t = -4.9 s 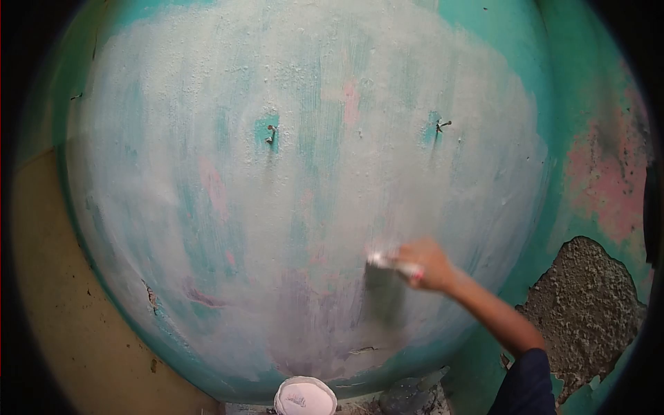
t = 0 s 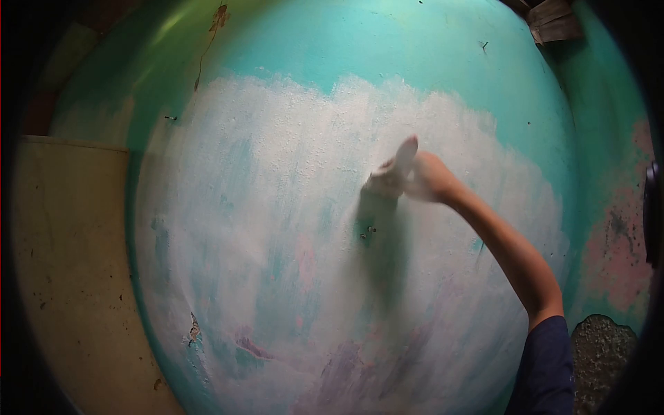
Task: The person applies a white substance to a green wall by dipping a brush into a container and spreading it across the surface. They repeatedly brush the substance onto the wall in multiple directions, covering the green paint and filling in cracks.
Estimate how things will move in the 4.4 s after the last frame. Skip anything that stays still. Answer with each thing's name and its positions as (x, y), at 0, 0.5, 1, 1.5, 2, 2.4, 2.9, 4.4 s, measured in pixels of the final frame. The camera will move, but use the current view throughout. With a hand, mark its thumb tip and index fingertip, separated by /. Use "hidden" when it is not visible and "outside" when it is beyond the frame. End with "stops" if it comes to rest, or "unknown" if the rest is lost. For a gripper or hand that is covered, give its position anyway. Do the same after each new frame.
paintbrush with red-tipped handle: hidden hidden (332, 303) outside outside outside outside (528, 324)

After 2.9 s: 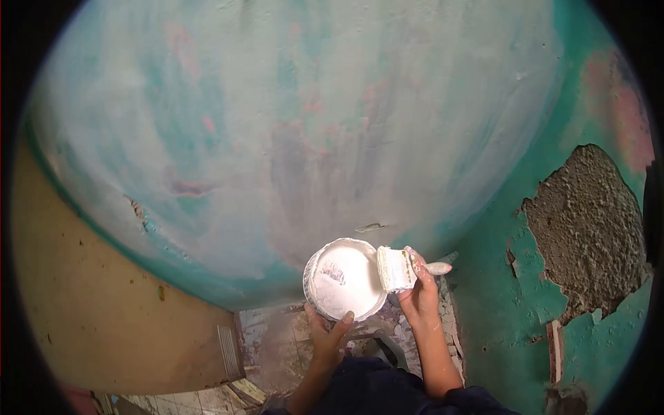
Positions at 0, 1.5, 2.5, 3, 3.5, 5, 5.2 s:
round container of white paint: (344, 279) (429, 229) (414, 234) (415, 237) (419, 240) (405, 243) (400, 243)
paintbrush with red-tipped handle: (409, 269) (526, 113) (504, 153) (551, 33) (487, 176) (459, 201) (459, 204)
left hand: (351, 316)/(323, 291) (425, 250)/(409, 233) (409, 248)/(395, 240) (409, 253)/(397, 245) (414, 257)/(401, 244) (401, 261)/(386, 246) (394, 261)/(380, 246)
right hand: (414, 264)/(406, 250) (530, 112)/(530, 110) (511, 142)/(512, 143) (549, 28)/(546, 32) (490, 167)/(491, 168) (462, 195)/(461, 195) (460, 196)/(461, 195)

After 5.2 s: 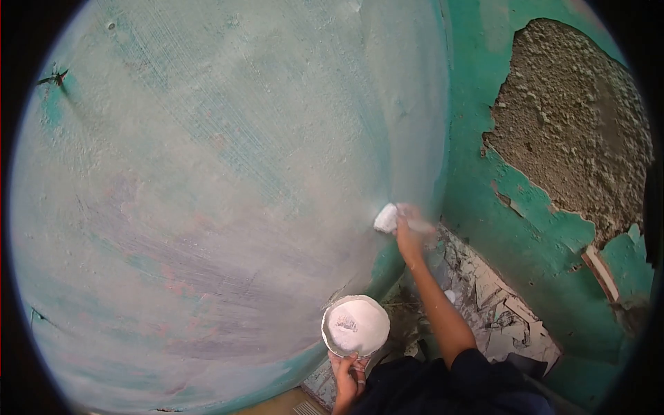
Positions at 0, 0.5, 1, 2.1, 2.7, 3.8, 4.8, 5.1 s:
round container of white paint: (355, 326) (342, 333) (329, 341) (323, 341) (338, 324) (434, 273) (400, 280) (376, 291)
paintbrush with red-tipped handle: (403, 222) (387, 208) (377, 204) (334, 226) (399, 304) (494, 243) (465, 221) (438, 50)
left hand: (354, 356)/(338, 339) (336, 360)/(324, 340) (322, 367)/(313, 343) (315, 366)/(308, 344) (333, 354)/(320, 329) (434, 305)/(411, 287) (401, 315)/(380, 298) (374, 325)/(364, 308)
right hand: (398, 214)/(399, 207) (387, 201)/(391, 188) (370, 200)/(380, 187) (331, 216)/(336, 203) (391, 296)/(401, 284) (492, 232)/(488, 230) (466, 207)/(458, 201) (436, 36)/(432, 30)

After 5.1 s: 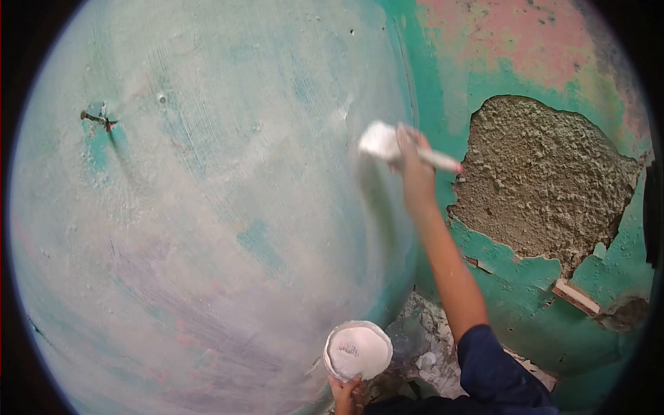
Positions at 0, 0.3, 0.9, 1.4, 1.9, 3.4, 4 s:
round container of white paint: (358, 351) (353, 355) (368, 352) (375, 356) (377, 356) (382, 351) (383, 351)
paintbrush with red-tipped handle: (405, 149) (391, 139) (367, 15) (402, 200) (386, 55) (405, 64) (419, 168)
left hand: (359, 379)/(348, 367) (356, 379)/(344, 370) (370, 374)/(363, 368) (381, 376)/(366, 370) (386, 379)/(366, 372) (395, 375)/(373, 368) (391, 374)/(374, 366)
right hand: (404, 139)/(402, 131) (389, 128)/(391, 127) (358, 13)/(356, 25) (398, 185)/(396, 188) (382, 47)/(378, 53) (399, 57)/(397, 65) (416, 157)/(414, 162)

